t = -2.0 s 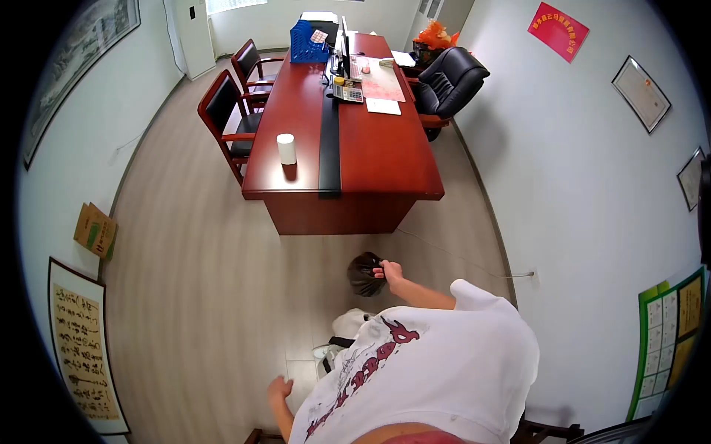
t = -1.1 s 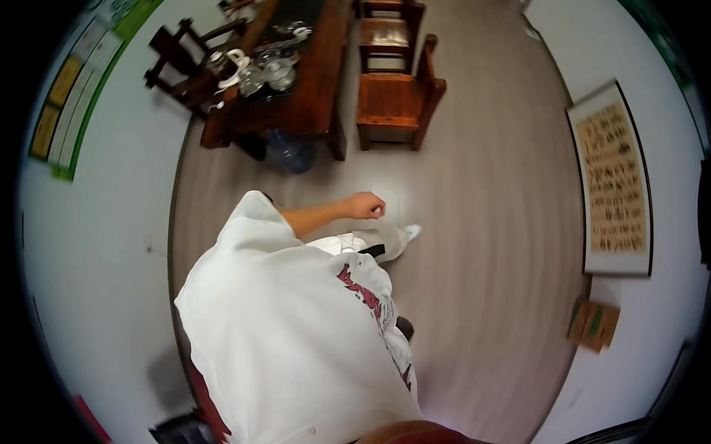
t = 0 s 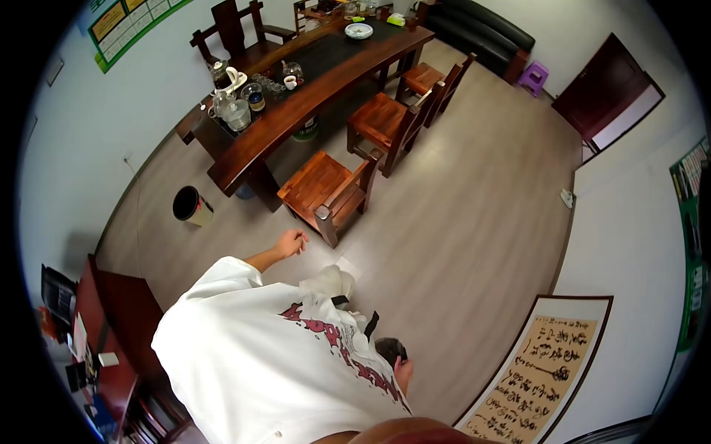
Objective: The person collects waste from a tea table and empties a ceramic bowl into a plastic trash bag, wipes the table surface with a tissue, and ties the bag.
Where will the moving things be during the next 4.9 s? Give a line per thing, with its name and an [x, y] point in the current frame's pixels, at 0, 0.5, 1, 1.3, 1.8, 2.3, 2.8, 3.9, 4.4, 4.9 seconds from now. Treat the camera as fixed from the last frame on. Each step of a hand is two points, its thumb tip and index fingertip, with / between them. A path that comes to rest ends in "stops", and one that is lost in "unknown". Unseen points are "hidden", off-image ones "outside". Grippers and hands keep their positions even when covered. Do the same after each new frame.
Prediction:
black plastic trash bag: [390, 352] [472, 212] [458, 64] [424, 38] [361, 58] [312, 64] [303, 62] [311, 59] [315, 53] [317, 49]
white ceramic teacup: [290, 82] [290, 82] [290, 82] [290, 82] [290, 82] [290, 82] [290, 82] [305, 64] [311, 79] [310, 76]
left hand: [299, 239]/[306, 242] [405, 173]/[410, 175] [474, 73]/[471, 70] [427, 42]/[421, 38] [344, 49]/[335, 55] [308, 66]/[303, 78] [299, 57]/[296, 72] [302, 57]/[294, 72] [303, 51]/[296, 65] [304, 48]/[297, 60]
right hand: [412, 359]/[407, 359] [500, 207]/[493, 208] [484, 56]/[472, 59] [436, 27]/[430, 32] [367, 44]/[368, 48] [308, 73]/[308, 76] [291, 80]/[291, 84] [312, 55]/[318, 56] [316, 71]/[322, 73] [318, 73]/[318, 74]

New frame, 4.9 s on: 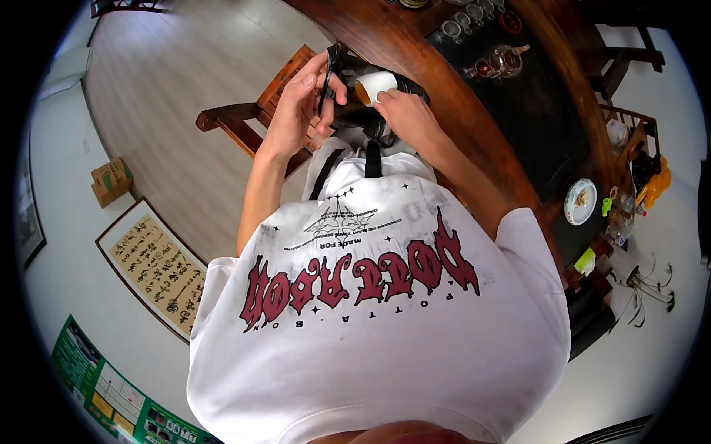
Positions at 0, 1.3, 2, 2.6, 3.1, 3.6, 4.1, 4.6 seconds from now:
black plastic trash bag: [364, 108] [362, 101] [374, 100] [387, 86] [395, 92] [395, 92] [376, 89] [360, 91]
white ceramic teacup: [377, 87] [409, 71] [468, 53] stops
small glass teacup: [483, 68] [483, 68] [483, 68] [483, 68] [486, 67] [483, 73] [426, 79] [358, 86]
left hand: [309, 74]/[338, 53] [275, 86]/[317, 60] [284, 89]/[314, 77] [287, 84]/[316, 71] [305, 78]/[332, 70] [305, 77]/[334, 68] [300, 72]/[330, 60] [290, 67]/[323, 49]
right hand: [377, 105]/[385, 106] [421, 95]/[411, 100] [463, 60]/[454, 60] [466, 59]/[462, 61] [473, 70]/[470, 69] [474, 78]/[466, 77] [429, 102]/[421, 108] [376, 99]/[382, 103]

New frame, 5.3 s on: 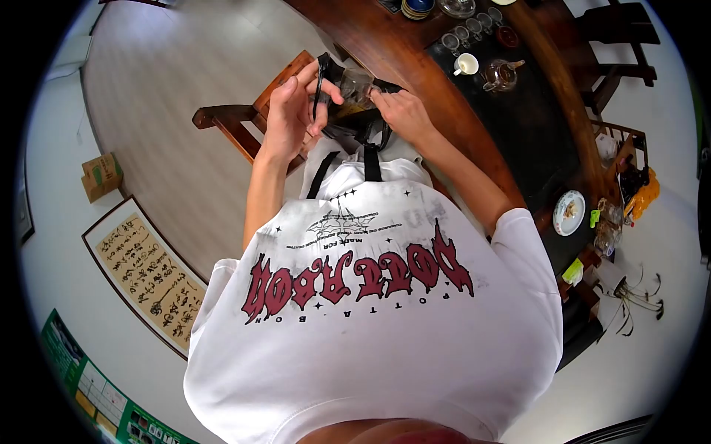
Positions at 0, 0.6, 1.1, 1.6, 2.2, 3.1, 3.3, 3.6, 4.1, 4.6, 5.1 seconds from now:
black plastic trash bag: [354, 109] [378, 108] [387, 113] [389, 104] [402, 93] [420, 96] [419, 94] [405, 92] [372, 98] [353, 106] [345, 118]
small glass teacup: [355, 85] [417, 80] [476, 88] [479, 82] stops
glass teapot: [500, 74] [500, 74] [500, 74] [500, 74] [500, 74] [506, 78] [517, 83] [518, 85] [431, 101] [402, 94] [381, 77]
left hand: [290, 74]/[328, 59] [283, 78]/[329, 67] [294, 81]/[329, 80] [300, 76]/[333, 77] [316, 60]/[346, 65] [338, 54]/[366, 65] [338, 51]/[365, 61] [327, 53]/[356, 58] [312, 55]/[348, 57] [299, 63]/[337, 58] [283, 65]/[329, 61]
right hand: [382, 104]/[377, 94] [416, 101]/[408, 98] [467, 94]/[461, 92] [471, 89]/[464, 87] [489, 92]/[492, 97] [511, 88]/[502, 87] [521, 95]/[512, 96] [533, 109]/[526, 116] [462, 108]/[466, 121] [422, 97]/[434, 101] [391, 92]/[402, 88]

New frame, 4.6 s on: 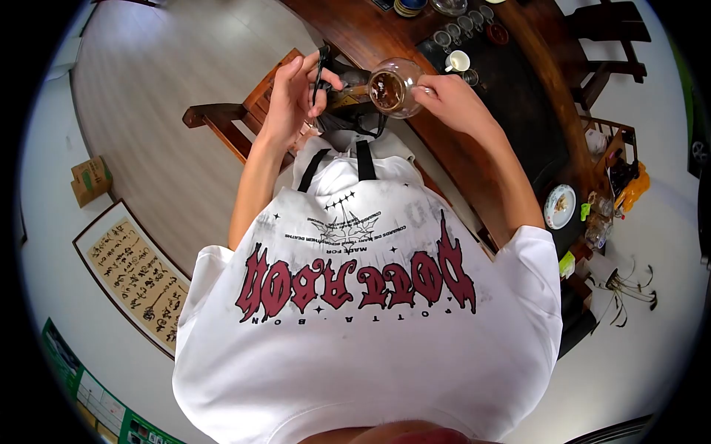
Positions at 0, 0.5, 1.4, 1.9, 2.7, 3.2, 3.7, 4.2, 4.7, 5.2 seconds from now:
black plastic trash bag: [349, 100] [341, 112] [335, 117] [358, 110] [368, 147] [380, 116] [359, 95] [367, 92] [377, 89] [348, 77]
glass teapot: [396, 89] [374, 72] [369, 70] [366, 80] [463, 101] [506, 117] [500, 73] [496, 75] stops
left hand: [295, 55]/[332, 53] [279, 58]/[324, 55] [278, 46]/[323, 47] [286, 42]/[332, 43] [326, 32]/[355, 49] [265, 66]/[313, 68] [244, 66]/[286, 66] [246, 64]/[290, 66] [255, 58]/[292, 59] [224, 63]/[264, 61]
right hand: [416, 91]/[428, 96] [385, 87]/[396, 83] [401, 97]/[395, 91] [396, 99]/[396, 95] [404, 130]/[405, 129] [504, 142]/[494, 137] [499, 81]/[493, 77] [494, 84]/[487, 79] [491, 83]/[485, 79] [507, 69]/[522, 80]

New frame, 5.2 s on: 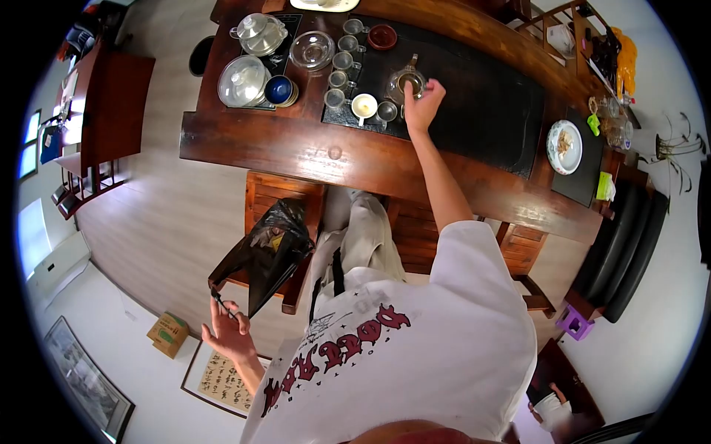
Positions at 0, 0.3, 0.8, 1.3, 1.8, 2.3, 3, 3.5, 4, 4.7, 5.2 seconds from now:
black plastic trash bag: [270, 251] [265, 241] [272, 235] [262, 249] [232, 298] [231, 309] [245, 294] [241, 293] [249, 276] [267, 242] [276, 235]
small dark red bowl: [382, 38] [382, 38] [381, 38] [359, 55] [260, 229] [245, 244] [250, 238] [255, 234] [256, 233] [379, 33] [379, 37]
left hand: [199, 324]/[216, 290] [199, 322]/[214, 290] [202, 324]/[218, 291] [202, 325]/[219, 287] [197, 331]/[211, 290] [193, 330]/[207, 289] [189, 329]/[204, 288] [192, 323]/[210, 282] [197, 315]/[217, 279] [200, 322]/[217, 287] [210, 309]/[228, 279]
right hand: [406, 83]/[430, 79] [373, 51]/[392, 19] [377, 50]/[387, 26] [356, 73]/[356, 37] [271, 247]/[244, 215] [255, 244]/[233, 253] [256, 252]/[241, 262] [269, 246]/[243, 220] [273, 245]/[240, 219] [370, 46]/[397, 28] [370, 49]/[395, 33]

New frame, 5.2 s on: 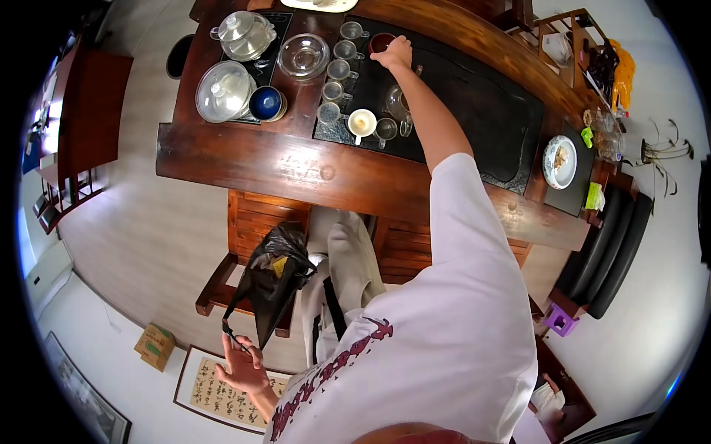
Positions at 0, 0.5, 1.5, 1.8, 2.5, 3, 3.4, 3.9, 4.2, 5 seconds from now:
black plastic trash bag: [273, 275] [317, 311] outside outside [492, 417] [511, 414] [520, 414] [533, 376] [543, 340] [546, 317]
left hand: [214, 362]/[227, 326] [236, 372]/[253, 334] outside outside outside outside/[540, 424] [532, 431]/[538, 409] [542, 407]/[546, 381] [547, 378]/[544, 353] [538, 369]/[526, 341]
right hand: [370, 57]/[398, 40] [339, 282]/[366, 244] [418, 428]/[425, 420] outside/[443, 431] [459, 416]/[460, 412] [489, 401]/[488, 392] [505, 390]/[512, 378] [537, 355]/[539, 350] [552, 311]/[551, 303] [565, 189]/[562, 182]

